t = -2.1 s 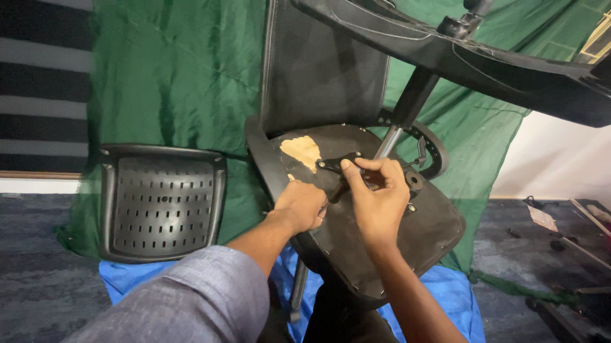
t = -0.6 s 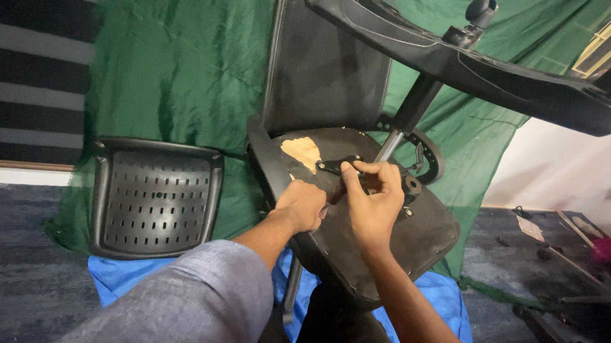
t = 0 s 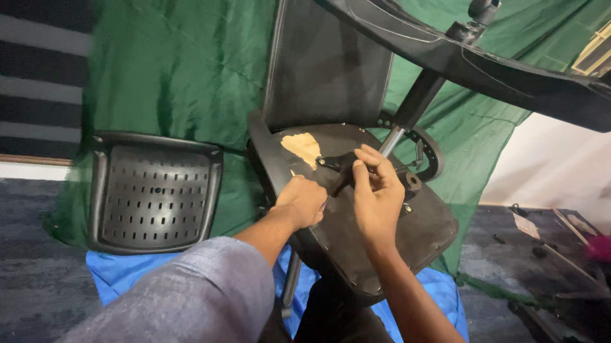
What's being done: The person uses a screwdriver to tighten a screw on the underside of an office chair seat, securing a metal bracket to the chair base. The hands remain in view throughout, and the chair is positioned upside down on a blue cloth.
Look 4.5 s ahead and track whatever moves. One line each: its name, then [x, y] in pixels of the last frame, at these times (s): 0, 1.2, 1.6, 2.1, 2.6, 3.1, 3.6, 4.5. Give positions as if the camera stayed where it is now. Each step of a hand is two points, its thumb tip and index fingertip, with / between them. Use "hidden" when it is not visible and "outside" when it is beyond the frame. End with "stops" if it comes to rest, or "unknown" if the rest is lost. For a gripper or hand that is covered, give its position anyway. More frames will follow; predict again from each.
right hand: [358, 162]/[358, 153] [357, 160]/[359, 151] [354, 166]/[357, 151] [348, 163]/[356, 157] [349, 160]/[356, 154] [345, 158]/[356, 156] [350, 163]/[352, 146] [357, 158]/[362, 144]

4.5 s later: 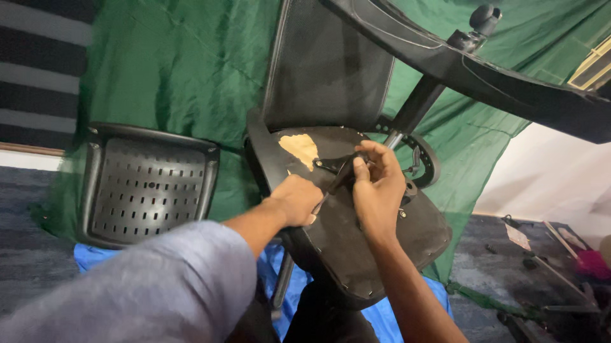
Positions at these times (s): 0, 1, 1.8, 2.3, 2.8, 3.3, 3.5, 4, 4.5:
right hand: [357, 160]/[362, 147] [356, 154]/[363, 148] [347, 159]/[353, 155] [353, 156]/[353, 148] [357, 155]/[355, 149] [356, 160]/[356, 151] [348, 158]/[354, 158] [349, 157]/[357, 156] [346, 156]/[351, 156]

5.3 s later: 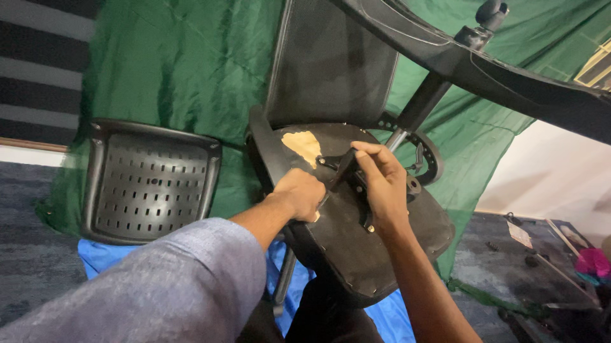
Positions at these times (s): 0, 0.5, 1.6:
right hand: [359, 153]/[354, 145] [362, 152]/[363, 147] [365, 150]/[367, 145]

